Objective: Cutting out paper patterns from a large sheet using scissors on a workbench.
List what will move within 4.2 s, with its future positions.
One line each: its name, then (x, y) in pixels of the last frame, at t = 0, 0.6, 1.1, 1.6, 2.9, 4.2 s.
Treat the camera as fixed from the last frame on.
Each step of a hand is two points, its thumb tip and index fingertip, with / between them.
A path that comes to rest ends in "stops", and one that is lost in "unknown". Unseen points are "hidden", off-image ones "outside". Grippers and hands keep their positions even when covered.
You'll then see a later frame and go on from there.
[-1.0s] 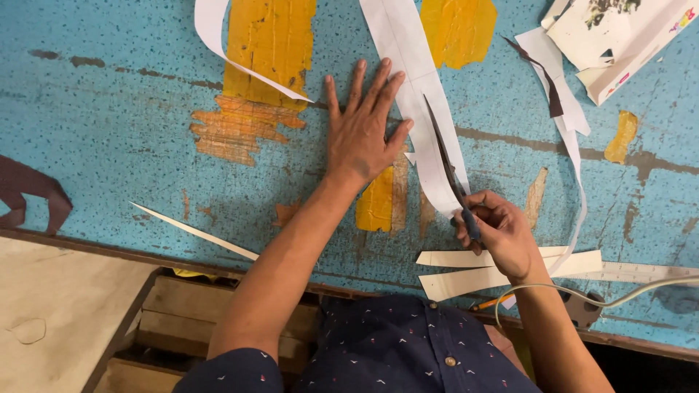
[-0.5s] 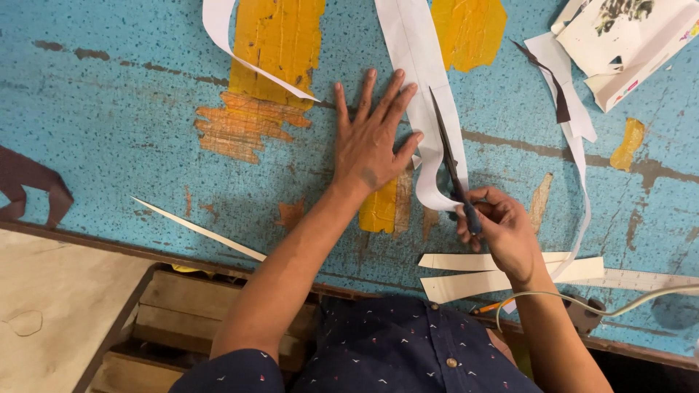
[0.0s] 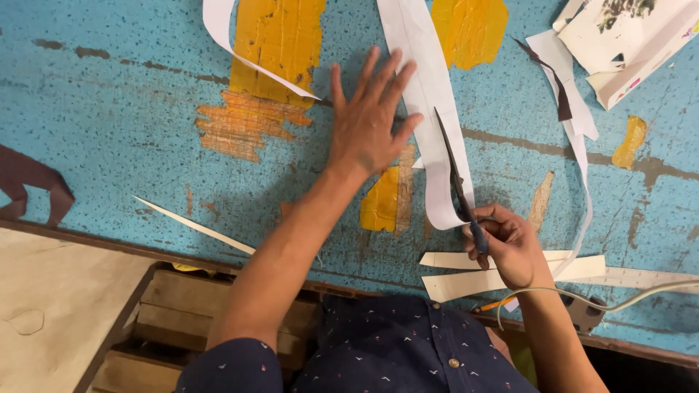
large scissors with dark blue handles: (459, 190) (453, 177) (455, 182) (452, 173) (440, 132) (474, 189)
long white paper pattern strip: (429, 107) (431, 109) (433, 139) (432, 144) (428, 157) (360, 176)
left hand: (422, 117)/(414, 68) (423, 135)/(413, 78) (417, 99)/(409, 54) (419, 110)/(410, 59) (415, 95)/(405, 46) (384, 134)/(416, 101)
right hand: (467, 227)/(467, 225) (464, 218)/(460, 211) (462, 217)/(457, 214) (457, 208)/(453, 206) (437, 169)/(444, 172) (481, 215)/(478, 219)

